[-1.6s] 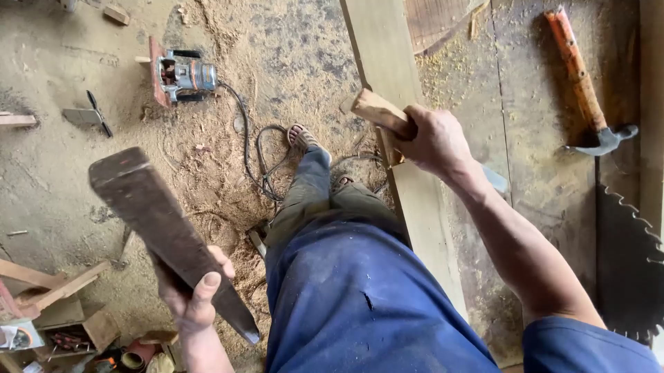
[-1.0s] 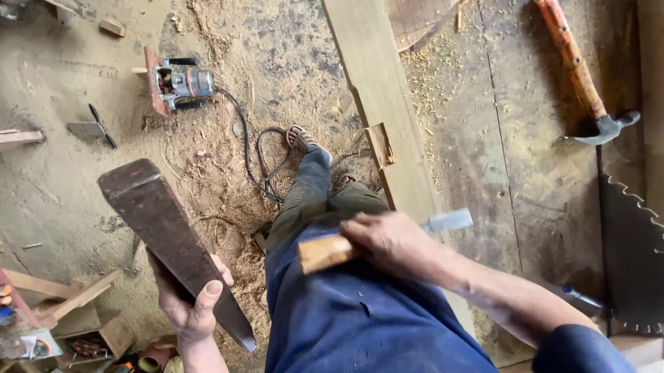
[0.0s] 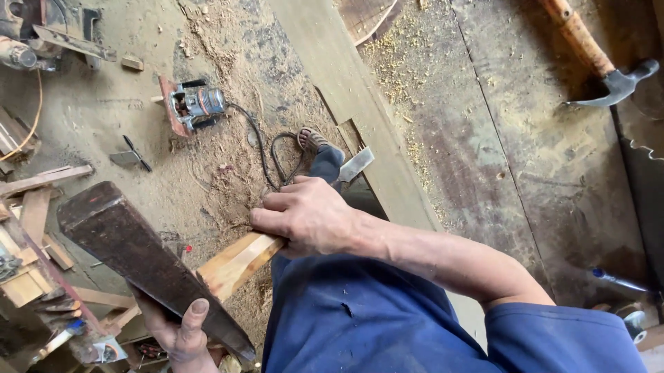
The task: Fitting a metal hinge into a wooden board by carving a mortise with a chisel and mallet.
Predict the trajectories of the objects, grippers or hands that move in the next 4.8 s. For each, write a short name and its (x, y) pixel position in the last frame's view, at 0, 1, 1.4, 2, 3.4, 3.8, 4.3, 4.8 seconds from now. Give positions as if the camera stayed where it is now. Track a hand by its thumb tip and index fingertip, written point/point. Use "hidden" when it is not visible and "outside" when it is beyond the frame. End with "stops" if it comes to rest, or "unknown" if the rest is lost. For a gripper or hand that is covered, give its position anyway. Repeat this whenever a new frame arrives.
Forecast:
dark tapered wooden mallet: (143, 259) (71, 288) (42, 279) (49, 334) (134, 243) (87, 276) (67, 291) (135, 258)
wooden-handled chisel: (290, 223) (331, 170) (347, 177) (257, 214) (269, 182) (262, 194) (257, 201) (261, 193)
left hand: (201, 302)/(134, 271) (175, 327)/(80, 281) (239, 325)/(147, 262) (155, 343)/(71, 309) (188, 283)/(147, 246) (158, 306)/(134, 281) (138, 318)/(105, 292) (202, 299)/(156, 266)
right hand: (269, 241)/(265, 223) (315, 178)/(312, 174) (319, 193)/(331, 180) (226, 228)/(225, 217) (249, 200)/(241, 184) (230, 219)/(230, 197) (235, 225)/(225, 206) (251, 216)/(232, 196)

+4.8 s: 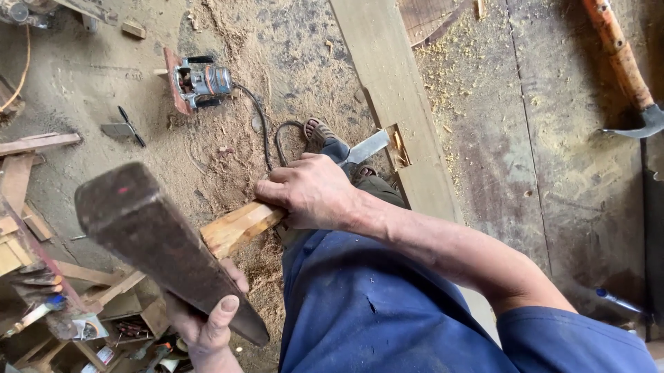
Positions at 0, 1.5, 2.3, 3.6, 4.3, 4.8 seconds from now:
dark tapered wooden mallet: (166, 251) (102, 282) (108, 266) (124, 282) (107, 304) (150, 233)
left hand: (233, 298)/(185, 260) (181, 310)/(142, 282) (173, 296)/(171, 272) (176, 301)/(183, 279) (154, 321)/(162, 299) (221, 290)/(164, 253)
right hand: (283, 215)/(268, 193) (272, 206)/(265, 188) (280, 194)/(273, 180) (278, 193)/(266, 175) (281, 205)/(277, 190) (281, 219)/(272, 194)

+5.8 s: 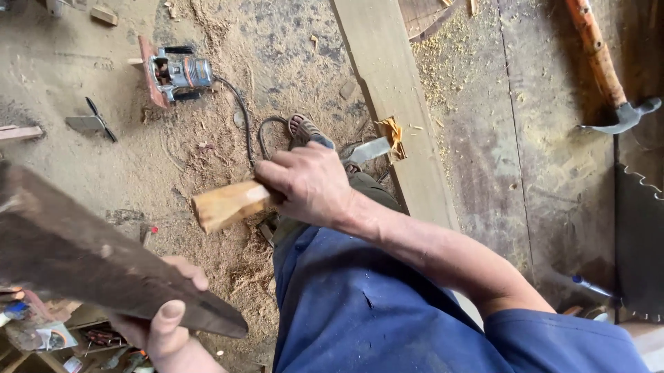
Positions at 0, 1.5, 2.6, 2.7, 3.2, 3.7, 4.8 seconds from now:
dark tapered wooden mallet: (104, 259) (152, 246) (156, 232) (157, 233) (144, 277) (61, 226) (209, 207)
wooden-handled chisel: (293, 183) (321, 209) (316, 200) (322, 202) (334, 201) (377, 165) (398, 217)
left hand: (176, 304)/(126, 265) (216, 291)/(169, 248) (216, 283)/(145, 238) (218, 282)/(147, 240) (251, 326)/(239, 297) (201, 309)/(169, 292) (261, 346)/(109, 318)
right hand: (258, 191)/(272, 179) (298, 220)/(298, 213) (294, 217)/(294, 199) (299, 221)/(300, 202) (318, 206)/(323, 199) (361, 169)/(379, 178) (389, 231)/(395, 216)

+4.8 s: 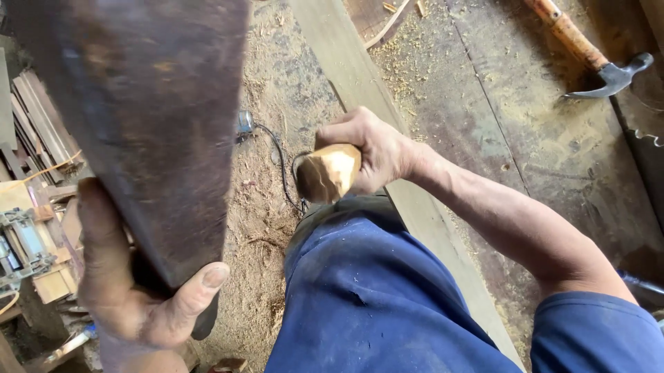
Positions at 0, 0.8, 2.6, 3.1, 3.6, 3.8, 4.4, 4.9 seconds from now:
dark tapered wooden mallet: (161, 135) (316, 109) (144, 167) (161, 168) (247, 125) (339, 223) (345, 255) (216, 185)
wooden-handled chisel: (337, 168) hidden (362, 87) (377, 87) (385, 127) (376, 137) (352, 164) (402, 119)
left hand: (213, 267)/(84, 188) (277, 229)/(236, 144) (201, 245)/(113, 193) (213, 246)/(128, 191) (256, 247)/(190, 185) (343, 265)/(302, 239) (372, 250)/(411, 255) (237, 269)/(176, 213)
right hand: (328, 178)/(337, 168) (320, 127)/(352, 123) (338, 77)/(329, 99) (331, 84)/(342, 65) (329, 122)/(344, 125) (309, 129)/(328, 131) (392, 120)/(419, 129) (374, 113)/(375, 128)

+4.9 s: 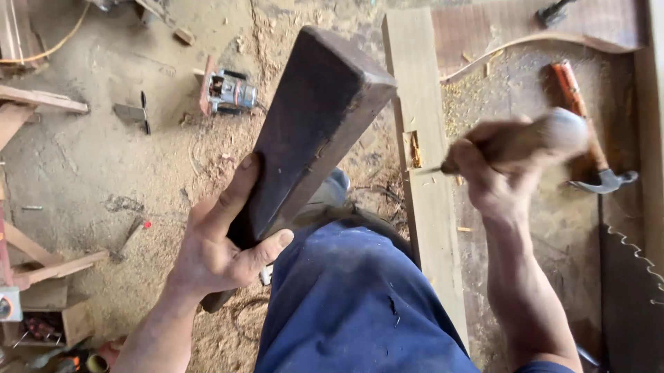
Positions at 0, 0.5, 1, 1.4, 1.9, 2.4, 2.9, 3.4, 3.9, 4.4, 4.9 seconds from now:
dark tapered wooden mallet: (299, 150) (328, 138) (315, 129) (333, 122) (440, 134) (358, 112) (235, 100) (239, 43) (304, 4) outside outside
wooden-handled chisel: (493, 152) (483, 147) (476, 132) (425, 143) (473, 138) (545, 102) (490, 109) (439, 69) (421, 55) (416, 56) (406, 47)
left hand: (284, 239)/(253, 164) (298, 234)/(269, 154) (292, 234)/(251, 142) (308, 228)/(267, 127) (479, 169)/outside (346, 179)/(336, 66) (251, 181)/(201, 99) (251, 114)/(236, 31) (318, 33)/outside (351, 2)/outside (252, 36)/(267, 34)
right hand: (466, 138)/(464, 152) (448, 136)/(461, 130) (443, 131)/(448, 126) (396, 152)/(410, 152) (442, 124)/(450, 139) (514, 78)/(526, 92) (464, 90)/(472, 118) (416, 43)/(437, 49) (402, 55)/(411, 40) (404, 65)/(421, 53) (394, 56)/(408, 44)

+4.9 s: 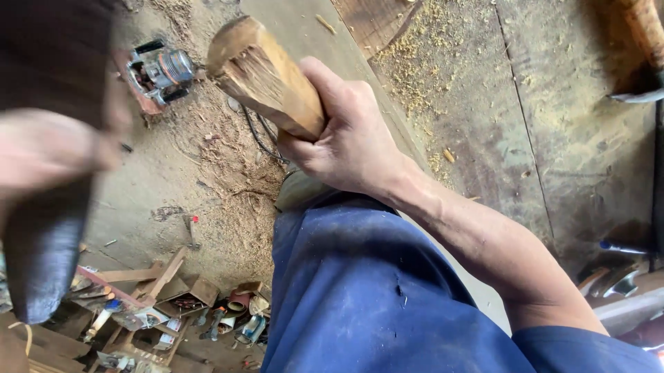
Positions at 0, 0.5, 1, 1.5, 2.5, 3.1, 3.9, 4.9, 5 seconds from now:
dark tapered wooden mallet: (52, 114) (106, 110) (160, 154) (247, 224) (251, 278) (210, 309) (203, 325) (211, 307) (195, 325)
wooden-handled chisel: (296, 109) (305, 103) (356, 142) (418, 176) (431, 171) (310, 250) (311, 263) (312, 248) (314, 248)
left hand: (111, 161)/(125, 126) (148, 144)/outside (179, 228)/(113, 75) (259, 255)/(223, 198) (277, 295)/(232, 257) (242, 334)/(185, 304) (271, 346)/(220, 330) (269, 333)/(227, 309) (259, 346)/(215, 332)
right hand: (287, 129)/(296, 109) (293, 119)/(317, 111) (320, 160)/(360, 178) (397, 183)/(398, 170) (390, 184)/(397, 175) (296, 270)/(284, 257) (306, 280)/(296, 270) (298, 266)/(295, 256) (297, 268)/(296, 261)

